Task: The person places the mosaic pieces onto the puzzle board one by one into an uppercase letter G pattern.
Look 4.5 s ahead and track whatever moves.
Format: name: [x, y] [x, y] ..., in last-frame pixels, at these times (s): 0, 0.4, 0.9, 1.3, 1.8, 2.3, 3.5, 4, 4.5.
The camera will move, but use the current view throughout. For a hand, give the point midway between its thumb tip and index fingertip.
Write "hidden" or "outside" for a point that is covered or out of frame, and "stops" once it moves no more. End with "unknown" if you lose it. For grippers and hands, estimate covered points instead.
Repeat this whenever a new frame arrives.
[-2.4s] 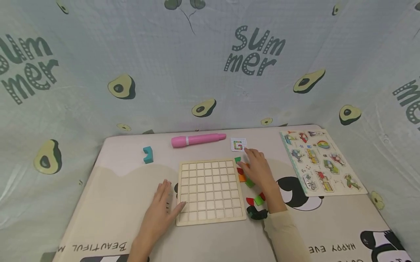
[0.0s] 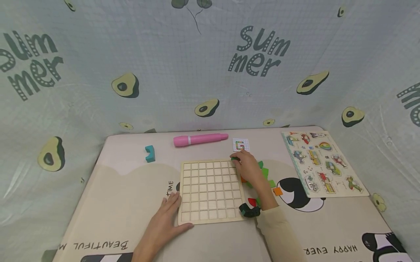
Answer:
dark green quarter-circle tile: [234, 159] [224, 159] [207, 165] [198, 172] stops
right hand: [229, 158] [219, 160] [205, 164] [196, 169] [193, 171] [192, 172] [210, 166] [221, 166] [236, 161]

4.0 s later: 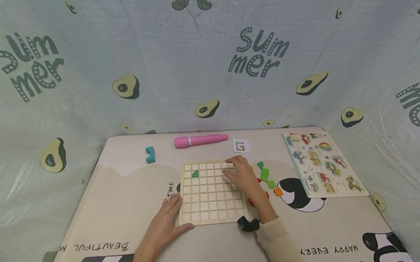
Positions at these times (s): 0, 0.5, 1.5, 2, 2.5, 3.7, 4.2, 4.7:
light green square tile: [265, 172] [265, 172] [265, 172] [265, 171] [265, 171] [250, 159] [236, 160] [225, 162]
right hand: [221, 166] [236, 161] [261, 165] [261, 171] [261, 172] [247, 160] [233, 161] [223, 162]

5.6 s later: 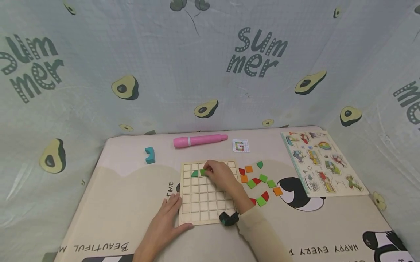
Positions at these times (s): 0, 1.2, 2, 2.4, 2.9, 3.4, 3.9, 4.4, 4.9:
orange square tile: [249, 169] [249, 169] [249, 169] [249, 169] [249, 169] [249, 168] [250, 165] [243, 162] [232, 164]
right hand: [201, 171] [202, 169] [218, 167] [232, 163] [242, 167] [245, 169] [246, 167] [240, 161] [229, 164]

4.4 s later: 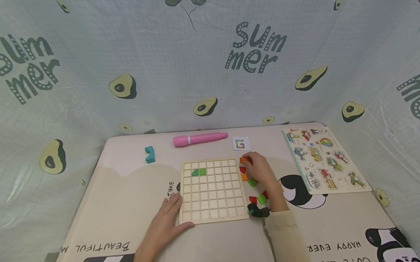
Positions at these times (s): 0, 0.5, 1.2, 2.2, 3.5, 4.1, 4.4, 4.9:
orange square tile: [243, 160] [232, 162] [218, 168] [210, 171] stops
right hand: [240, 160] [229, 163] [216, 167] [208, 171] [225, 160] [235, 158] [237, 158] [246, 159]

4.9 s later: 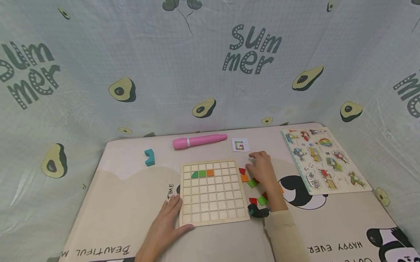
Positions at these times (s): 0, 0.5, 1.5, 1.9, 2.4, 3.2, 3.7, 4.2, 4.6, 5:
dark green quarter-circle tile: hidden [259, 162] [260, 162] [259, 162] [249, 158] [229, 164] [221, 169] [218, 171] stops
right hand: [246, 160] [251, 161] [256, 162] [255, 162] [246, 159] [227, 163] [219, 169] [216, 172] stops

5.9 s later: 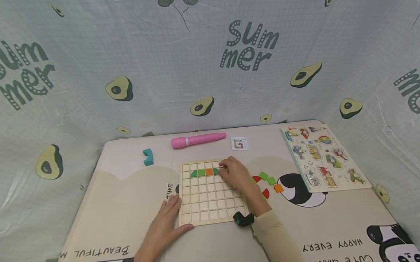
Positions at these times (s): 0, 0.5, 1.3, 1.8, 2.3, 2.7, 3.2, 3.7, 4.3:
light green square tile: [263, 175] [263, 175] [263, 175] [263, 175] [264, 174] [263, 173] [263, 172] [261, 168] [254, 163]
right hand: [217, 168] [227, 163] [243, 161] [254, 167] [256, 172] [257, 174] [256, 174] [256, 168] [250, 163]

